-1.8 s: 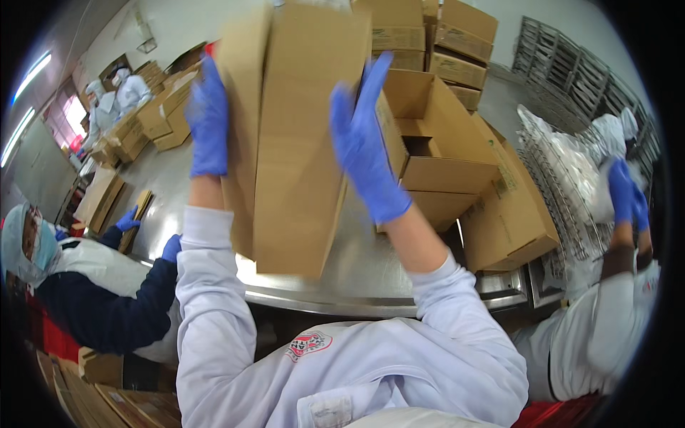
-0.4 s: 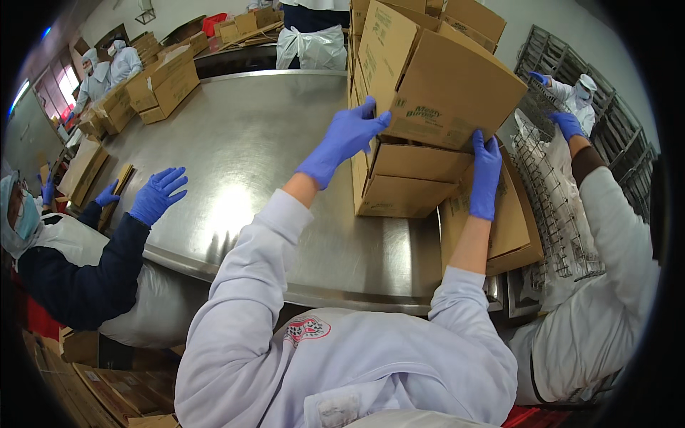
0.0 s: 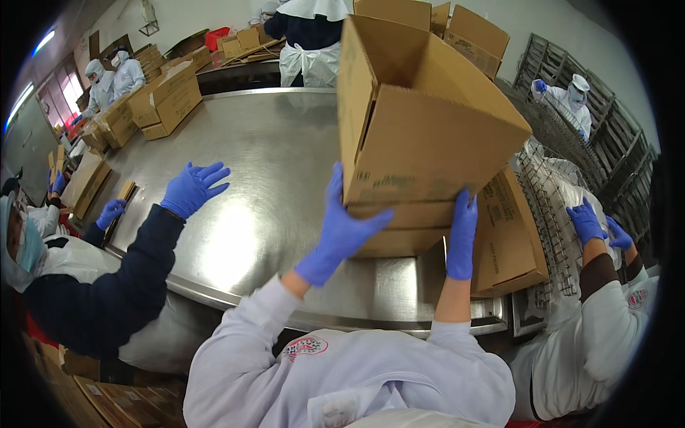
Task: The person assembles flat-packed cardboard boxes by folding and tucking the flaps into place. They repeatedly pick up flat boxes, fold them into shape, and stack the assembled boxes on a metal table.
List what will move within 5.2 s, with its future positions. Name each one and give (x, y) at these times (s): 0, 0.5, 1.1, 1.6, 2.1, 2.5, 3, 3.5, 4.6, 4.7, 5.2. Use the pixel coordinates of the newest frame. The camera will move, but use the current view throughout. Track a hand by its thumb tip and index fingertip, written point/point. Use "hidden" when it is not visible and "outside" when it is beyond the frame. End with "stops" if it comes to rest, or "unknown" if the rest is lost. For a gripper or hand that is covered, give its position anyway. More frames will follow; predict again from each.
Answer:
brown cardboard box: (423, 118) (331, 62) (320, 63) (320, 63) (320, 63) (320, 63) (309, 52) hidden (483, 230) (485, 230) (490, 228)
brown cardboard box: (401, 214) (338, 119) (325, 114) (325, 114) (325, 114) (325, 114) (309, 112) (310, 105) (336, 108) (336, 108) (314, 114)
brown cardboard box: (398, 242) (336, 159) (328, 149) (328, 149) (328, 149) (328, 149) (321, 156) (322, 160) (323, 158) (323, 158) (331, 174)
brown cardboard box: (505, 235) (505, 235) (488, 221) (476, 237) (355, 250) (116, 195) stops
left hand: (391, 213)/(354, 164) (316, 123)/(285, 98) (450, 223)/(450, 235) (456, 203)/(448, 223) (296, 278)/(297, 254) (122, 210)/(102, 196) (317, 145)/(286, 107) (306, 141)/(300, 111) (435, 227)/(433, 222) (436, 204)/(435, 198) (321, 153)/(292, 149)
right hand: (467, 190)/(463, 179) (403, 195)/(412, 176) (537, 284)/(535, 273) (507, 280)/(514, 269) (397, 334)/(413, 275) (240, 109)/(277, 43) (293, 32)/(311, 32) unknown

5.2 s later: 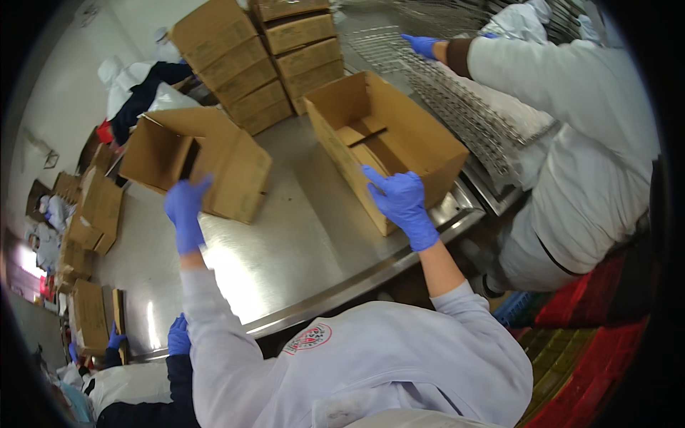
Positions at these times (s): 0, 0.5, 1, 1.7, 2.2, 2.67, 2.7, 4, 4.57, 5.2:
brown cardboard box: (383, 144) (407, 135) (376, 146) (397, 223) stops
brown cardboard box: (182, 155) (203, 251) (203, 251) (239, 213) (227, 217) (244, 195) (245, 195) (366, 123) (354, 164) (354, 164)
brown cardboard box: (236, 187) (312, 250) (312, 250) (313, 285) (309, 281) (324, 252) (324, 251) (292, 190) stops
left hand: (212, 179)/(192, 191) (126, 99)/(110, 80) (285, 312)/(260, 253) (271, 297)/(258, 285) (274, 284)/(254, 275) (284, 250)/(232, 230) (285, 249)/(232, 229) (399, 270)/(400, 284) (256, 240)/(260, 238) (166, 234)/(138, 242)
right hand: (373, 185)/(367, 168) (394, 180)/(397, 170) (382, 180)/(377, 170) (378, 185)/(396, 161) (392, 181)/(437, 157) (227, 260)/(224, 221) (224, 251)/(227, 218) (383, 165)/(381, 151) (287, 262)/(281, 181) (214, 364)/(220, 345)

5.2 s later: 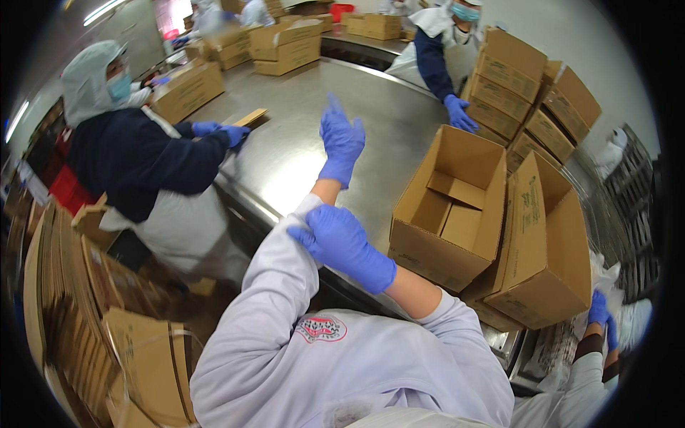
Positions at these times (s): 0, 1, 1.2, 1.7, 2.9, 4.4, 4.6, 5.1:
brown cardboard box: (449, 209) (453, 207) (443, 201) (413, 203) (425, 135) (569, 221) stops
left hand: (351, 123)/(325, 100) (358, 229)/(362, 230) (365, 242)/(368, 249) (356, 229)/(378, 232) (341, 189)/(370, 179) (343, 223)/(349, 231) (291, 234)/(299, 240) (190, 308)/(194, 289)
right hand: (293, 235)/(314, 230) (384, 223)/(409, 205) (387, 237)/(400, 225) (395, 246)/(408, 231) (404, 196)/(428, 162) (333, 191)/(325, 146) (195, 354)/(155, 344) outside

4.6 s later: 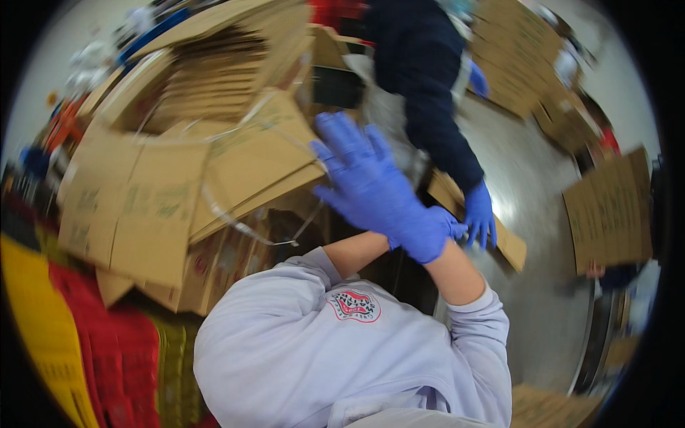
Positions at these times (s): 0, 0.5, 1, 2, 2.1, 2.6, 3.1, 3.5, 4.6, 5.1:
brown cardboard box: (134, 203) (127, 214) (298, 11) (556, 284) (548, 281) (529, 273) (517, 292) (533, 255) hidden hidden
left hand: (462, 230)/(457, 239) (348, 168)/(360, 164) (336, 133)/(363, 101) (533, 269)/(514, 259) (510, 288)/(498, 276) (545, 291)/(561, 301) (530, 296)/(550, 279) (523, 269)/(553, 245) outside (471, 427)/(451, 412)
right hand: (325, 193)/(317, 147) (212, 259)/(178, 247) (476, 93)/(472, 76) (516, 327)/(544, 327) (525, 330)/(546, 334) (528, 314)/(544, 322) (512, 287)/(509, 295) (466, 313)/(474, 313) unknown

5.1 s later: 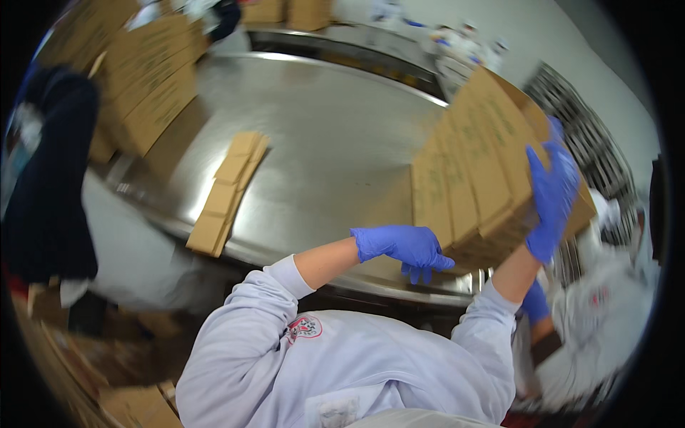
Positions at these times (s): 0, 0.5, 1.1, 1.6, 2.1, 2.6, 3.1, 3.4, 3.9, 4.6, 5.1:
brown cardboard box: (519, 155) (482, 130) stops
brown cardboard box: hidden hidden hidden hidden (311, 237) (312, 226) (280, 186) (281, 181) (274, 187) (320, 189) outside
left hand: (454, 260)/(430, 271) (195, 281)/(168, 269) unknown
right hand: (530, 143)/(547, 125) (321, 140)/(312, 114) (239, 165)/(221, 148) (269, 140)/(259, 106) (314, 224)/(306, 154) (329, 218)/(327, 154) (336, 225)/(346, 184) (338, 224)/(351, 186) (270, 202)/(279, 175) (374, 149)/(420, 134) outside

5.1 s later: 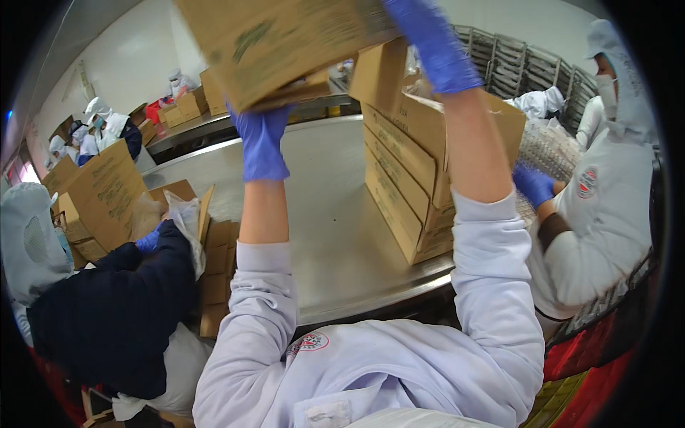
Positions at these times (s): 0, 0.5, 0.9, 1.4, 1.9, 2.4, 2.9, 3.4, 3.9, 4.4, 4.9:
brown cardboard box: (294, 43) (446, 22) (441, 77) (400, 82) (410, 90) stops
bundle of flat cardboard boxes: outside outside outside outside outside outside outside outside hidden hidden (144, 304)
left hand: (227, 77)/(255, 56) (540, 36)/outside (510, 161)/(468, 98) (467, 187)/(425, 130) (430, 188)/(410, 142) (260, 302)/(255, 301) outside outside unknown

